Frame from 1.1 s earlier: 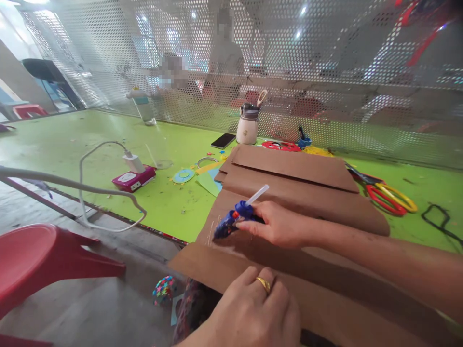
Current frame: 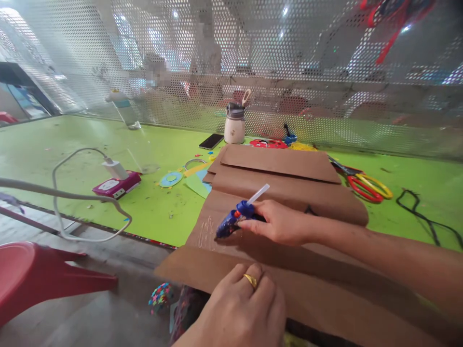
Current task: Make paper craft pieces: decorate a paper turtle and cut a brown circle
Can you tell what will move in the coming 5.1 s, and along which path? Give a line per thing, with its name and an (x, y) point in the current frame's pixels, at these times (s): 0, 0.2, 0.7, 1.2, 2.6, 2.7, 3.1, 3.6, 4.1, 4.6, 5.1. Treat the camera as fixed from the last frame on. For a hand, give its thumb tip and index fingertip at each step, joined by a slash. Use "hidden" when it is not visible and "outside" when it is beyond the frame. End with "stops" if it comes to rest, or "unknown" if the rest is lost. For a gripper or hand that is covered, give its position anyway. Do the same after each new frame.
blue hot glue gun: (236, 217) (234, 217) (261, 221) (262, 203) (278, 214) (281, 217) (286, 211) (421, 154) (419, 192) (433, 209) (389, 180)
large folded brown paper sheet: (286, 260) (285, 259) (286, 259) (284, 252) (287, 258) (287, 257) (292, 254) (289, 234) (285, 230) (281, 232) (279, 230)
left hand: (277, 299)/(275, 299) (276, 300)/(275, 300) (276, 297)/(277, 290) (276, 305)/(282, 287) (271, 308)/(280, 292) (269, 307)/(280, 292) (274, 289)/(284, 272) (235, 247)/(243, 234) (242, 280)/(245, 236) (242, 285)/(245, 241) (251, 260)/(249, 223)
right hand: (238, 220)/(237, 224) (237, 218)/(236, 222) (265, 228)/(267, 234) (260, 217)/(258, 223) (280, 222)/(284, 229) (284, 226)/(290, 234) (287, 219)/(294, 229) (420, 154)/(401, 162) (406, 189)/(404, 205) (427, 214)/(408, 215) (381, 185)/(377, 182)

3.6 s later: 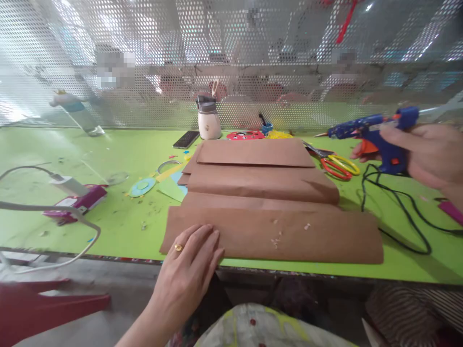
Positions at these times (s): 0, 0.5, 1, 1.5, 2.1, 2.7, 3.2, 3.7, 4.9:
blue hot glue gun: (376, 133) (377, 170) (388, 183) (348, 161) (310, 153) (308, 152) (311, 155) stops
large folded brown paper sheet: (264, 228) (262, 225) (259, 228) (251, 228) stops
left hand: (213, 251)/(220, 237) (225, 281)/(223, 237) (225, 286)/(225, 242) (230, 261)/(226, 223) (226, 238)/(218, 208) (223, 234)/(217, 210) (196, 262)/(193, 221) (195, 285)/(188, 228) (205, 277)/(196, 227)
right hand: (377, 132)/(362, 143) (366, 168)/(366, 183) (384, 189)/(371, 192) (346, 167)/(343, 164) (310, 160)/(310, 151) (303, 157)/(305, 150) (195, 289)/(199, 231) (185, 306)/(200, 237) (190, 294)/(203, 229)

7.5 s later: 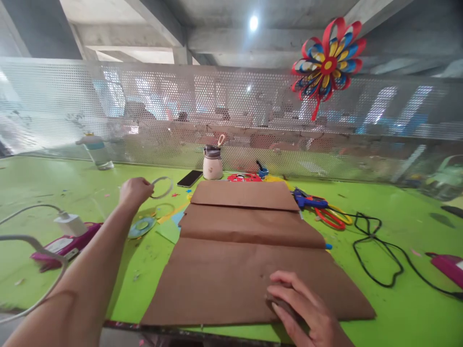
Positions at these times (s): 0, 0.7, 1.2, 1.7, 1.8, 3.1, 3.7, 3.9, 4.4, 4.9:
thin tape roll ring: (161, 187) (199, 287) (193, 292) (194, 291) (194, 291) (195, 300) (191, 298) (198, 294) (209, 293) (263, 281)
left hand: (160, 189)/(154, 187) (187, 271)/(183, 278) (180, 279)/(176, 287) (163, 264)/(161, 274) (156, 266)/(156, 272) (168, 305)/(170, 297) (166, 282)/(172, 274) (182, 269)/(187, 267) (195, 271)/(202, 262) (202, 280)/(199, 293)
right hand: (281, 308)/(269, 297) (218, 318)/(215, 264) (197, 319)/(197, 258) (202, 315)/(194, 258) (203, 314)/(194, 258) (205, 329)/(195, 273) (203, 324)/(196, 273) (208, 320)/(201, 270) (213, 319)/(211, 258) (266, 313)/(270, 248)

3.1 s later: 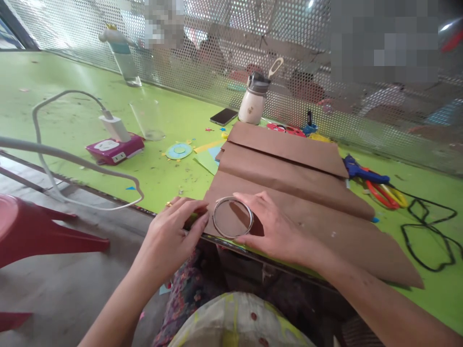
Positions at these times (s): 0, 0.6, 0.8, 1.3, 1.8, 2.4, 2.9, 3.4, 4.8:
large folded brown paper sheet: (304, 222) (304, 222) (304, 222) (304, 222) (304, 222) (304, 222) (295, 228) stops
thin tape roll ring: (232, 218) (231, 216) (237, 215) (251, 216) (306, 221) (251, 221) (223, 219) stops
left hand: (208, 215)/(208, 209) (208, 197)/(211, 192) (221, 191)/(223, 191) (232, 196)/(237, 191) (236, 205)/(232, 215) (130, 274)/(143, 266) (195, 243)/(210, 236) (197, 241)/(209, 235) (226, 244)/(233, 228)
right hand: (238, 240)/(233, 198) (238, 237)/(236, 197) (243, 235)/(241, 196) (252, 236)/(257, 187) (307, 246)/(330, 195) (257, 245)/(261, 194) (221, 239)/(226, 196) (224, 240)/(230, 199) (242, 240)/(237, 211)

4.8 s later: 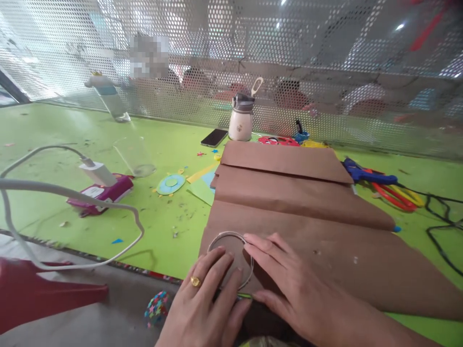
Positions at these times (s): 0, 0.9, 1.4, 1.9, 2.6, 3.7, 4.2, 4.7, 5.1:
left hand: (237, 297)/(242, 273) (222, 281)/(231, 218) (221, 284)/(230, 220) (221, 285)/(234, 224) (226, 295)/(233, 224) (226, 290)/(231, 219) stops
right hand: (255, 289)/(244, 249) (257, 290)/(243, 253) (258, 290)/(244, 254) (260, 286)/(242, 253) (258, 285)/(242, 251) (259, 280)/(247, 247) (252, 282)/(239, 241) (249, 283)/(238, 239) (250, 282)/(239, 236)

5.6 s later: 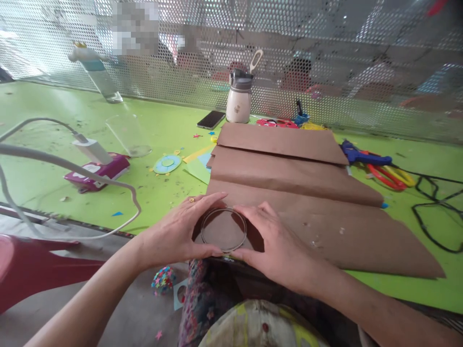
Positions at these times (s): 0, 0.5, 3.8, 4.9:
light blue pen: (385, 205) (385, 205) (396, 201) hidden
left hand: (222, 253)/(226, 196) (222, 253)/(224, 199) (210, 232)/(217, 195) (216, 244)/(223, 200)
right hand: (238, 248)/(231, 211) (238, 248)/(232, 214) (368, 199)/(375, 201) unknown

